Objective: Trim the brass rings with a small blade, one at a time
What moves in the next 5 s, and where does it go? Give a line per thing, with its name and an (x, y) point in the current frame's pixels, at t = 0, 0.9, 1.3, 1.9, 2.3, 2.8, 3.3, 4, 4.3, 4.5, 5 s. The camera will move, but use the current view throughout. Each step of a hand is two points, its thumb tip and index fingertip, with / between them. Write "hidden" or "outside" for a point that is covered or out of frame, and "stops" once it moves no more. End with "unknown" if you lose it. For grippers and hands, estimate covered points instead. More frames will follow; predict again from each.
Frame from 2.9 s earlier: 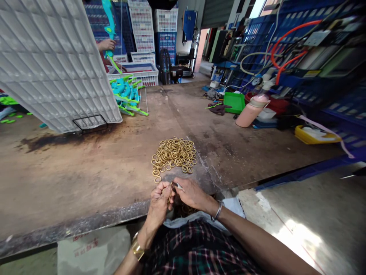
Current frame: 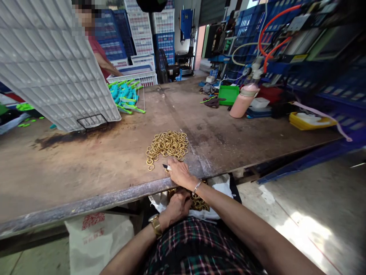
small trimming blade: (167, 167) (177, 174) (178, 174) (175, 181) (175, 182) (177, 173) (178, 159) (181, 161) (185, 165) (182, 168) (180, 168)
brass ring: (168, 170) (169, 181) (170, 181) (169, 179) (170, 179) (168, 179) (163, 183) hidden hidden hidden hidden
brass ring: hidden hidden hidden hidden hidden hidden hidden hidden (177, 168) (173, 174) (169, 174)
left hand: (191, 202)/(196, 201) (170, 181)/(171, 186) (170, 180)/(172, 187) (169, 178)/(172, 185) (170, 180)/(172, 186) (168, 182)/(172, 188) (164, 182)/(164, 179) (165, 174)/(165, 180) (170, 170)/(168, 168) (172, 170)/(171, 174) (169, 173)/(170, 179)
right hand: (170, 169)/(169, 165) (172, 176)/(175, 184) (172, 175)/(174, 181) (178, 182)/(174, 184) (177, 183)/(174, 184) (179, 174)/(175, 172) (179, 160)/(179, 155) (186, 164)/(181, 159) (180, 167)/(178, 166) (176, 171)/(176, 171) (171, 168)/(173, 178)

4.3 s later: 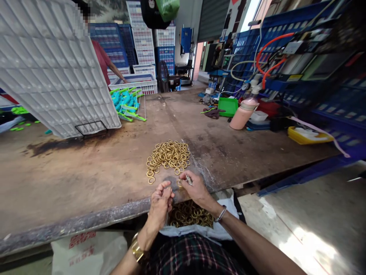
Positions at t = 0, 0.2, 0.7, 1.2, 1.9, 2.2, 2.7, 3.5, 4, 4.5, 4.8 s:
small trimming blade: (188, 180) (186, 182) (183, 182) (180, 186) (175, 197) (174, 196) (181, 175) (178, 177) (179, 181) stops
brass ring: (180, 183) (175, 189) (172, 189) (171, 192) (170, 192) (170, 192) (173, 195) hidden hidden hidden hidden
brass ring: (177, 171) (177, 171) (177, 171) (177, 171) (177, 171) (177, 171) (177, 171) (173, 176) (171, 185) stops
left hand: (173, 186)/(170, 182) (175, 186)/(173, 190) (172, 189)/(172, 195) (172, 191)/(173, 200) (170, 191)/(170, 199) (170, 192)/(170, 200) (172, 195)/(175, 203) (166, 182)/(165, 186) (172, 184)/(173, 194) (172, 189)/(173, 195) (170, 189)/(170, 195)
right hand: (183, 181)/(181, 180) (179, 186)/(179, 186) (174, 183)/(176, 194) (174, 189)/(173, 193) (179, 197)/(174, 197) (178, 197)/(175, 195) (184, 179)/(182, 173) (182, 180)/(175, 176) (174, 180)/(176, 190) stops

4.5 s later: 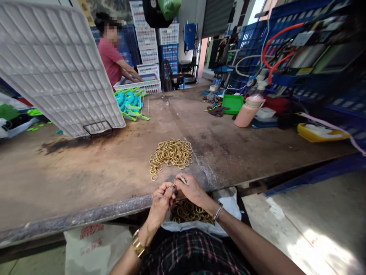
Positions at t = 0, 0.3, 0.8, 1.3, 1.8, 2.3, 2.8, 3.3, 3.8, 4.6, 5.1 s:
small trimming blade: (182, 180) (182, 179) (174, 190) (173, 188) (173, 188) (177, 179) (181, 170) (184, 175) (184, 172) stops
brass ring: hidden hidden hidden hidden hidden hidden (181, 175) (175, 175) (175, 176) (177, 180) (174, 178)
handful of brass rings: hidden hidden hidden hidden hidden hidden (166, 199) (170, 189) hidden hidden hidden
left hand: (174, 186)/(175, 191) (172, 185)/(172, 191) (169, 185)/(169, 192) (169, 184)/(171, 192) (169, 185)/(171, 194) (172, 190)/(174, 196) (169, 182)/(171, 188) (172, 174)/(172, 178) (173, 173)/(174, 179) (176, 178)/(177, 186) (174, 179)/(174, 185)
right hand: (176, 180)/(177, 185) (176, 178)/(176, 186) (177, 190)/(173, 189) (177, 188)/(174, 188) (177, 188)/(174, 187) (183, 181)/(180, 179) (186, 171)/(182, 168) (178, 173)/(177, 177) (180, 174)/(179, 177) (178, 175)/(180, 179) (176, 173)/(179, 180)

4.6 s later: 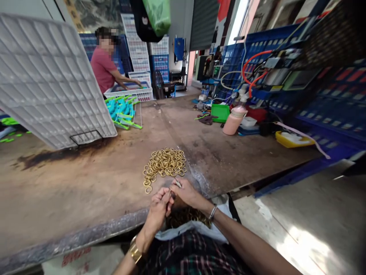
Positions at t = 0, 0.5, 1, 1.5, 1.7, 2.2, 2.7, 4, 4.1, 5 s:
small trimming blade: (178, 183) (177, 183) (172, 192) (171, 194) (174, 184) (170, 173) (175, 179) (173, 183) (174, 184) (165, 189)
brass ring: hidden hidden hidden hidden hidden hidden (166, 181) (164, 191) (163, 191) (161, 198)
handful of brass rings: hidden hidden hidden hidden hidden (159, 208) hidden hidden hidden (155, 216)
left hand: (171, 190)/(172, 198) (169, 192)/(169, 197) (165, 191)/(166, 197) (166, 192)/(167, 201) (168, 196)/(167, 204) (161, 193)/(162, 191) (159, 186)/(159, 184) (163, 191)/(164, 196) (162, 191)/(162, 196) (158, 199)/(158, 205)
right hand: (172, 186)/(175, 190) (171, 184)/(174, 191) (175, 196)/(170, 193) (173, 193)/(171, 193) (181, 187)/(177, 185) (173, 175)/(172, 171) (170, 179)/(169, 184) (167, 185)/(165, 189) (169, 184)/(166, 188) (170, 191)/(166, 189)

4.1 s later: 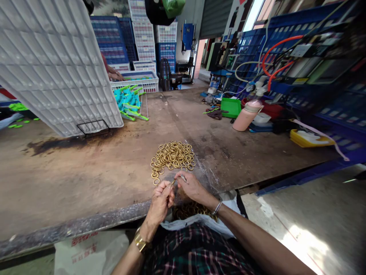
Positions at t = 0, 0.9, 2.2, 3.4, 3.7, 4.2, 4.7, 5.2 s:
small trimming blade: (183, 178) (173, 182) (180, 183) (176, 189) (176, 181) (167, 170) (179, 176) (181, 177)
brass ring: (173, 184) (171, 191) hidden hidden hidden hidden hidden hidden
brass ring: hidden hidden (170, 186) (173, 186) (178, 189) hidden hidden hidden
handful of brass rings: hidden (165, 209) hidden hidden hidden (161, 202) (160, 195) hidden
left hand: (172, 184)/(171, 189) (169, 192)/(168, 198) (170, 184)/(169, 191) (172, 185)/(172, 193) (175, 191)/(175, 198) (167, 187)/(166, 184) (164, 181)/(162, 179) (171, 185)/(172, 190)
right hand: (178, 178)/(175, 181) (178, 184)/(173, 182) (173, 183)/(174, 186) (176, 190)/(174, 189) (181, 184)/(177, 181) (173, 173)/(170, 169) (175, 179)/(172, 179) (174, 181)/(175, 185)

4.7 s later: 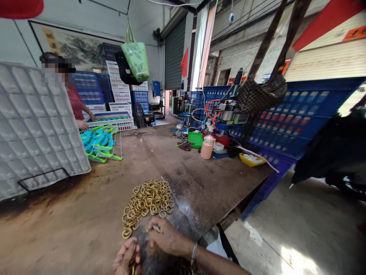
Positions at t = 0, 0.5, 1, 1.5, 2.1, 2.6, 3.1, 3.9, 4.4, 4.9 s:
small trimming blade: (156, 228) (158, 230) (156, 234) (156, 243) (149, 249) (136, 223) (146, 221) (159, 233) (161, 232) (159, 242)
brass ring: (148, 235) (146, 244) (148, 248) (146, 244) (141, 249) hidden hidden hidden hidden hidden
brass ring: hidden hidden hidden hidden hidden hidden (144, 230) (148, 242) (152, 245) (152, 242)
handful of brass rings: (133, 268) hidden hidden hidden hidden outside outside hidden hidden hidden
left hand: (138, 241)/(136, 238) (145, 245)/(148, 254) (148, 245)/(149, 253) (145, 243)/(146, 252) (142, 249)/(143, 260) (132, 253)/(132, 262) (133, 254)/(130, 256) (146, 243)/(148, 246) (153, 244)/(154, 253) (153, 241)/(154, 254)
right hand: (152, 234)/(148, 235) (149, 238)/(152, 243) (150, 241)/(152, 245) (155, 244)/(152, 246) (153, 244)/(151, 242) (135, 226)/(139, 219) (147, 225)/(146, 223) (150, 241)/(154, 240) (154, 236)/(158, 247) (157, 242)/(156, 248)

